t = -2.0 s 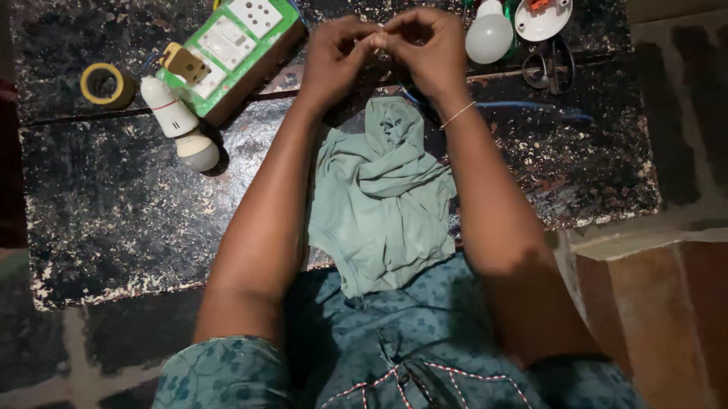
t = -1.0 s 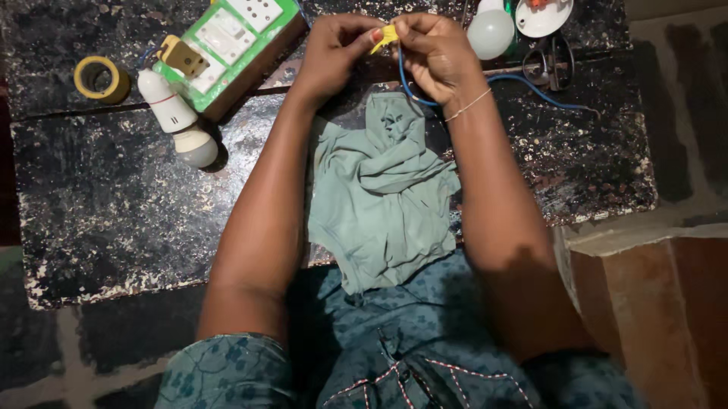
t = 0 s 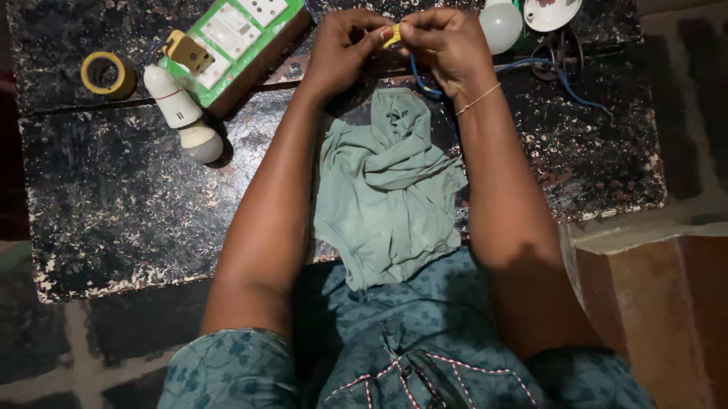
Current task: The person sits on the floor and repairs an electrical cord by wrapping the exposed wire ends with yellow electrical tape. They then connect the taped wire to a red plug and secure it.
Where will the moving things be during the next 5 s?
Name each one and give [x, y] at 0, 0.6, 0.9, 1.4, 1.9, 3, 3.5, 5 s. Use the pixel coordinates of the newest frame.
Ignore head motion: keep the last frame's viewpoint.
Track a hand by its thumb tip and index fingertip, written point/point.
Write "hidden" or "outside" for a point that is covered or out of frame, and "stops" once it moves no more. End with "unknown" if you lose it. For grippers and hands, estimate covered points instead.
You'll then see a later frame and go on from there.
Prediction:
strip of yellow tape: [392, 35] [379, 16] [373, 3] [391, 23] [406, 2] outside [408, 2] [374, 18]
left hand: [387, 34]/[391, 29] [371, 16]/[373, 14] [367, 6]/outside [385, 20]/[388, 3] [352, 2]/[378, 5] [367, 21]/[371, 3] [372, 18]/[375, 6] [360, 5]/outside
right hand: [406, 28]/[407, 25] [410, 7]/[404, 13] [415, 3]/[410, 9] [398, 7]/[400, 3] outside outside outside [373, 37]/[382, 7]

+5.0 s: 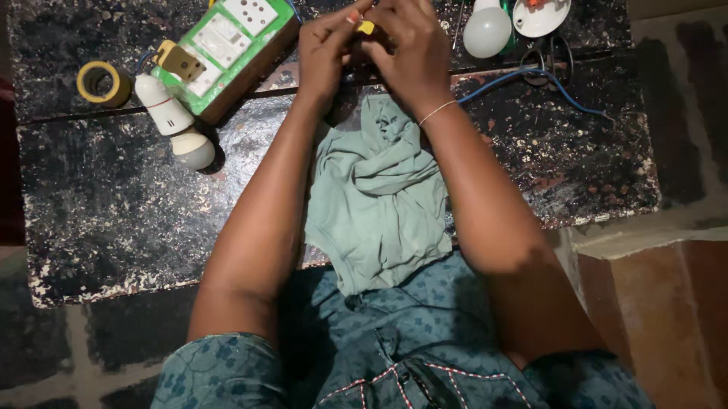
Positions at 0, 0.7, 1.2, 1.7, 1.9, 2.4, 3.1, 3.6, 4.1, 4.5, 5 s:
strip of yellow tape: [366, 27] [388, 16] [370, 18] [145, 61] [127, 94] [94, 158] [102, 167] stops
blue electrical wire: [505, 77] [505, 77] [505, 77] [505, 77] [505, 77] [505, 77] [494, 77] [526, 65] [464, 82] [436, 62] [325, 46]
left hand: [353, 15]/[368, 3] [350, 12]/outside [373, 33]/[368, 17] [227, 63]/[205, 36] [89, 135]/[73, 119] [110, 177]/[103, 165] [170, 189]/[161, 165] [347, 71]/[352, 50] [368, 79]/[373, 46] [326, 30]/[334, 18] [311, 26]/[318, 11]
right hand: [365, 45]/[373, 16] [397, 7]/[396, 5] [381, 13]/[379, 2] [375, 16]/outside [377, 25]/[377, 7] [367, 14]/[367, 4] [377, 43]/[395, 41] [393, 45]/[406, 39] [357, 36]/[357, 31] [336, 51]/[331, 11] [327, 55]/[327, 39]

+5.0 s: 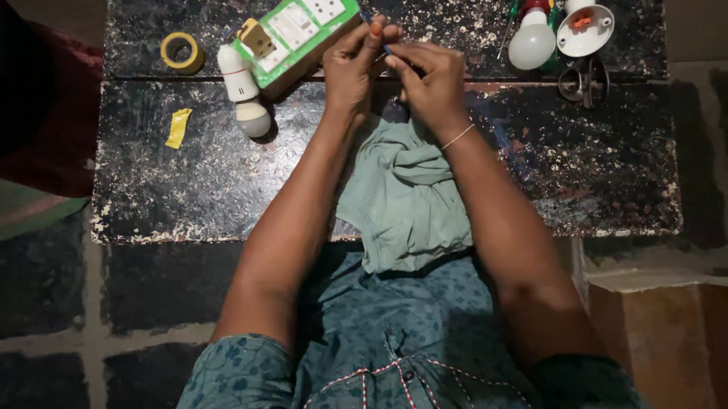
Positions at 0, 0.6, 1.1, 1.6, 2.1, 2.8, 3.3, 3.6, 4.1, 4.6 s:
blue electrical wire: [388, 50] [477, 106] [475, 106] [475, 105] [476, 110] [485, 130] [386, 31] [392, 42] [372, 30] [364, 20]
left hand: [375, 30]/[383, 18] [359, 21]/outside [328, 16]/outside [329, 15]/[340, 2] [359, 25]/[373, 6] [388, 52]/[395, 34] [381, 35]/[374, 11] [391, 47]/[391, 35] [343, 17]/[357, 10] [396, 44]/[391, 39]
right hand: [388, 58]/[390, 44] [394, 55]/[390, 45] [394, 53]/[390, 45] [391, 54]/[390, 45] [399, 48]/[395, 42] [407, 47]/[405, 43] [405, 43]/[402, 39] [409, 49]/[407, 39] [400, 50]/[403, 43] [400, 50]/[404, 47]

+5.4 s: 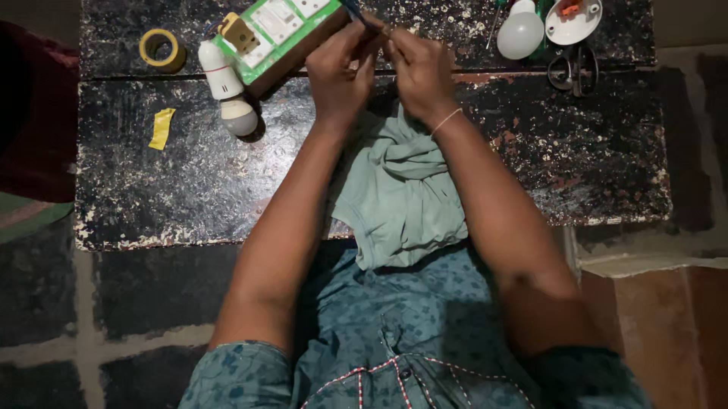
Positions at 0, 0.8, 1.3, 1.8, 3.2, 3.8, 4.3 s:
blue electrical wire: [353, 11] [347, 11] [350, 60] [361, 51] [349, 21] [344, 12] outside
white bulb in red holder: [522, 23] [522, 23] [522, 23] [522, 23] [522, 23] [522, 23] outside
left hand: [376, 40]/[375, 25] [357, 29]/outside [338, 30]/outside [354, 21]/[353, 7] [347, 23]/[341, 8] [347, 26]/[344, 8] [359, 34]/[337, 3]
right hand: [389, 42]/[393, 49] [374, 54]/[379, 53] [372, 70]/[370, 56] [378, 65]/[374, 54] [379, 48]/[381, 41] [385, 45]/[384, 41] [486, 20]/outside

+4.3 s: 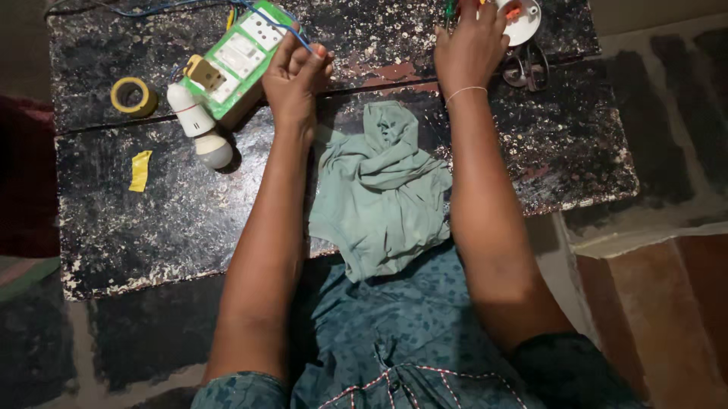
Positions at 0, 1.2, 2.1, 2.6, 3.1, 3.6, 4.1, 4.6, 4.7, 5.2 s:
blue electrical wire: [256, 14] [208, 13] outside [213, 1] [220, 2] [221, 4] [221, 3] [183, 11] [179, 17] [159, 24]
white bulb in red holder: [470, 7] [406, 25] [379, 28] [378, 29] [375, 33] [376, 34] [377, 32] [381, 30] [381, 29] [377, 35]
left hand: [319, 53]/[295, 26] [314, 22]/outside [315, 18]/outside [324, 21]/outside [325, 21]/outside [322, 22]/outside [326, 23]/outside [329, 22]/outside [328, 21]/outside [328, 18]/outside
right hand: [439, 27]/outside [429, 39]/outside [377, 48]/outside [371, 51]/[376, 3] [381, 56]/[373, 9] [381, 59]/[372, 10] [375, 54]/[374, 8] [374, 54]/[378, 6] [374, 51]/[380, 5] [379, 56]/[373, 10]

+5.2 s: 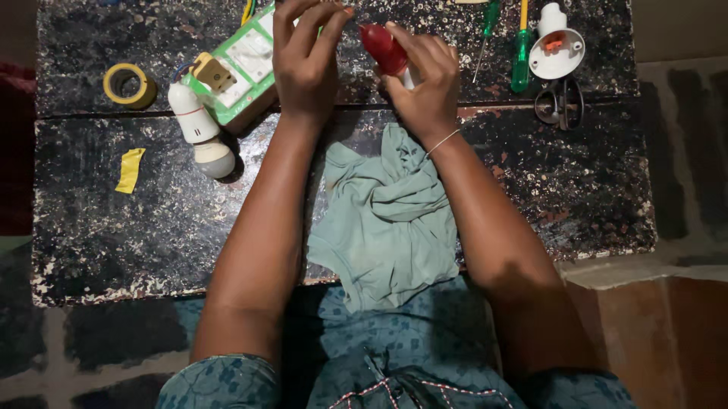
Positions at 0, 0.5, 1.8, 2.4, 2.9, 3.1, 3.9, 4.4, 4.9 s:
blue electrical wire: [128, 17] [101, 23] [150, 28] [140, 27] [168, 32] [184, 36] [205, 0] [223, 1] [244, 29]
white bulb in red holder: [392, 58] [388, 60] [386, 54] [391, 53] [388, 52] [390, 63] [400, 99] [397, 93] [388, 98]
left hand: [338, 30]/[342, 10] [342, 35]/[343, 10] [334, 44]/[340, 16] [340, 49]/[347, 19] [336, 42]/[341, 8] [331, 42]/[341, 11] [354, 54]/[369, 27] [353, 47]/[346, 30] [385, 63]/[368, 49]
right hand: [389, 73]/[390, 25] [375, 75]/[389, 26] [388, 73]/[393, 23] [388, 73]/[395, 22] [380, 65]/[394, 19] [379, 72]/[389, 32] [401, 88]/[379, 64] [403, 89]/[380, 53] [420, 60]/[392, 59]

